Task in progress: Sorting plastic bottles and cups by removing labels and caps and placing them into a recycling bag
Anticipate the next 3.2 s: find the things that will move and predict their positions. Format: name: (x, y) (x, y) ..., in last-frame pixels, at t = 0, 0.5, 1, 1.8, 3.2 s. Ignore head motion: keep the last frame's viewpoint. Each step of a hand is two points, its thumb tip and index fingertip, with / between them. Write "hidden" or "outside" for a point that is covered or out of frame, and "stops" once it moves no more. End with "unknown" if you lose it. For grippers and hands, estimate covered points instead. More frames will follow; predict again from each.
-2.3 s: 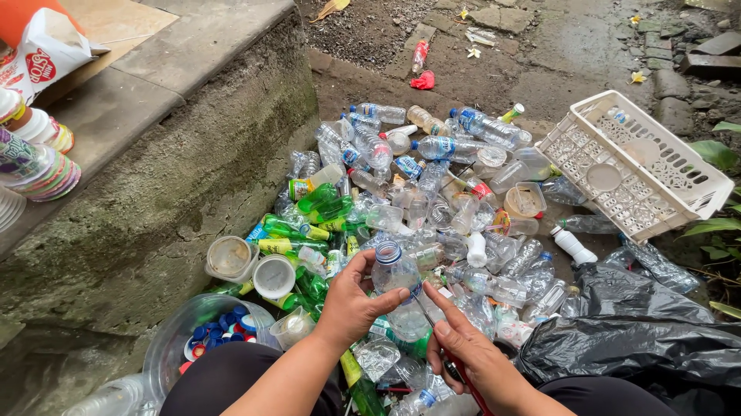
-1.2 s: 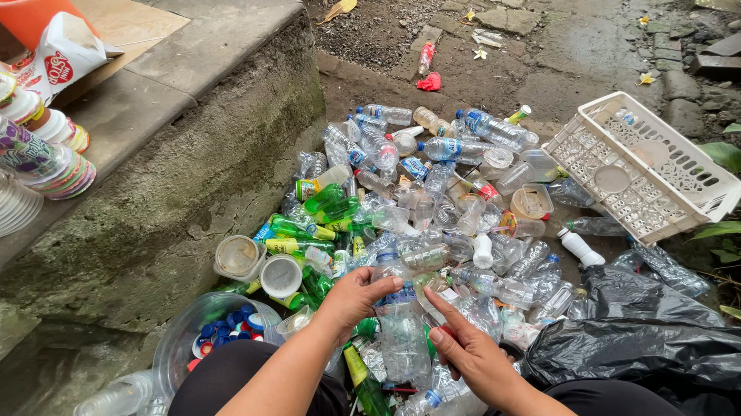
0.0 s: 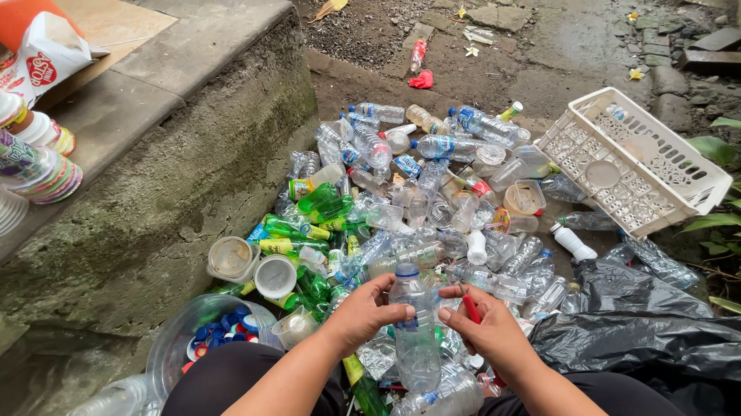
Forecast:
clear plastic bottle with blue neck ring: (415, 329) (413, 322) (418, 323) (414, 326) (394, 279)
red utility knife: (472, 312) (478, 323) (471, 308) (473, 306) (684, 339)
blue bottle label: (417, 312) (442, 306) (443, 307) (436, 309) (617, 259)
left hand: (407, 314)/(413, 285) (406, 306)/(408, 280) (421, 314)/(406, 282) (412, 307)/(397, 284) (356, 264)/(361, 245)
right hand: (442, 313)/(439, 297) (445, 312)/(442, 308) (443, 311)/(442, 310) (447, 310)/(447, 311) (674, 298)/(674, 295)

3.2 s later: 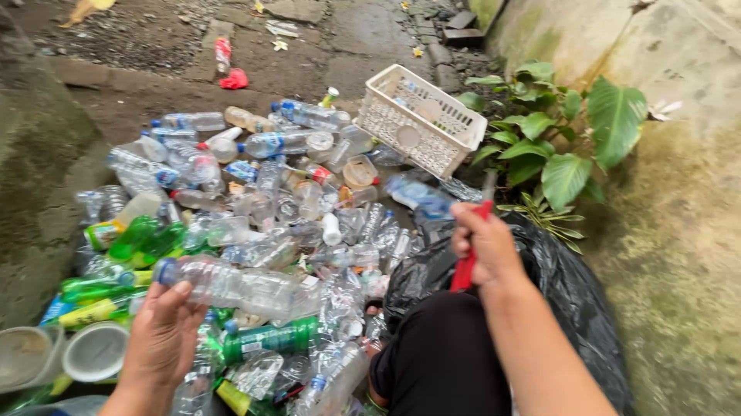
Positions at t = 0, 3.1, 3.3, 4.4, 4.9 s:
clear plastic bottle with blue neck ring: (237, 289) hidden (189, 307) outside hidden
red utility knife: (472, 240) (644, 397) (684, 415) hidden hidden
black plastic garbage bag: (533, 295) (566, 298) (570, 292) hidden hidden
right hand: (459, 213)/(459, 211) (632, 382)/(628, 354) outside/(638, 374) unknown

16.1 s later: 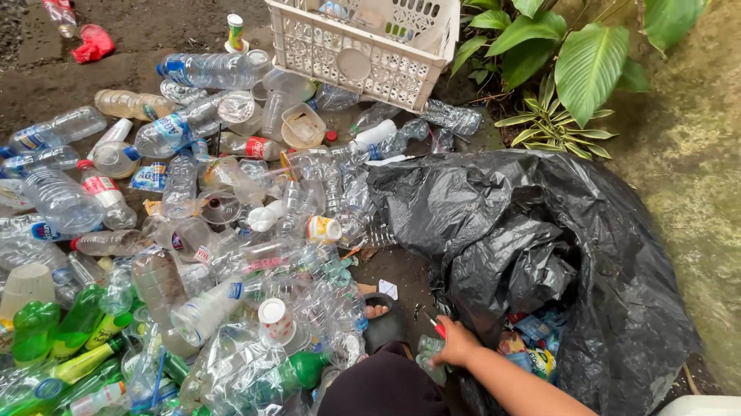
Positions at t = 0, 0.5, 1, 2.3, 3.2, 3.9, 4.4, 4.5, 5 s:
red utility knife: (439, 329) (441, 338) (452, 335) outside outside outside outside outside outside
clear plastic cup with green rim: (431, 357) (436, 360) (410, 317) outside outside outside outside outside outside
right hand: (436, 367)/(441, 316) (445, 364)/(445, 338) (422, 325)/(424, 317) outside/(186, 395) (167, 404)/(222, 377) outside outside outside outside

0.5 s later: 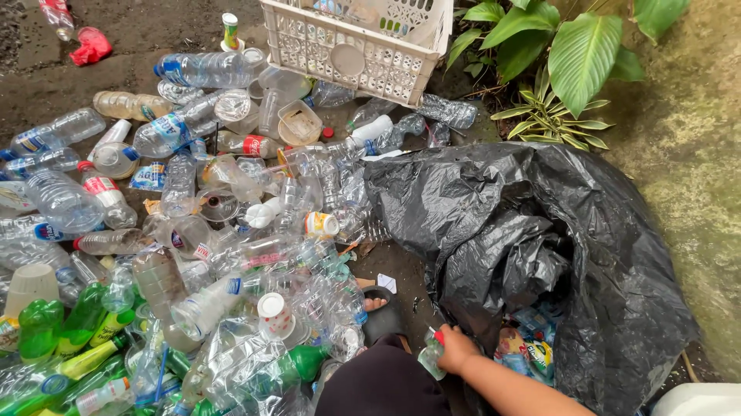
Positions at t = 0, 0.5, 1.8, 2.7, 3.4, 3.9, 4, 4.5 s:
red utility knife: (438, 336) (447, 331) outside outside outside outside outside outside
clear plastic cup with green rim: (433, 358) (405, 315) outside outside outside outside outside outside
right hand: (442, 362)/(441, 336) (417, 322)/(419, 314) outside/(182, 395) (163, 403)/(218, 377) outside outside outside outside

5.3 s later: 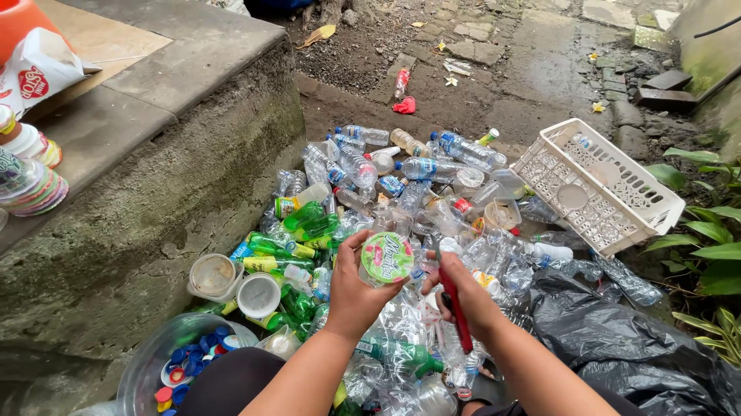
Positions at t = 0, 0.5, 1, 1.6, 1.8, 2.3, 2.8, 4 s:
red utility knife: (453, 300) (441, 340) (438, 343) (434, 344) (435, 346) stops
left hand: (406, 283)/(367, 235) (397, 286)/(380, 239) (399, 284)/(381, 243) (395, 281)/(382, 247) (398, 280)/(381, 246) (400, 279)/(380, 245) (395, 280)/(381, 247) (393, 284)/(386, 253)
right hand: (450, 256)/(428, 252) (420, 312)/(408, 271) (420, 309)/(407, 269) (417, 312)/(404, 274) (417, 312)/(403, 276) (418, 311)/(402, 278) (415, 310)/(398, 279) (413, 307)/(399, 279)

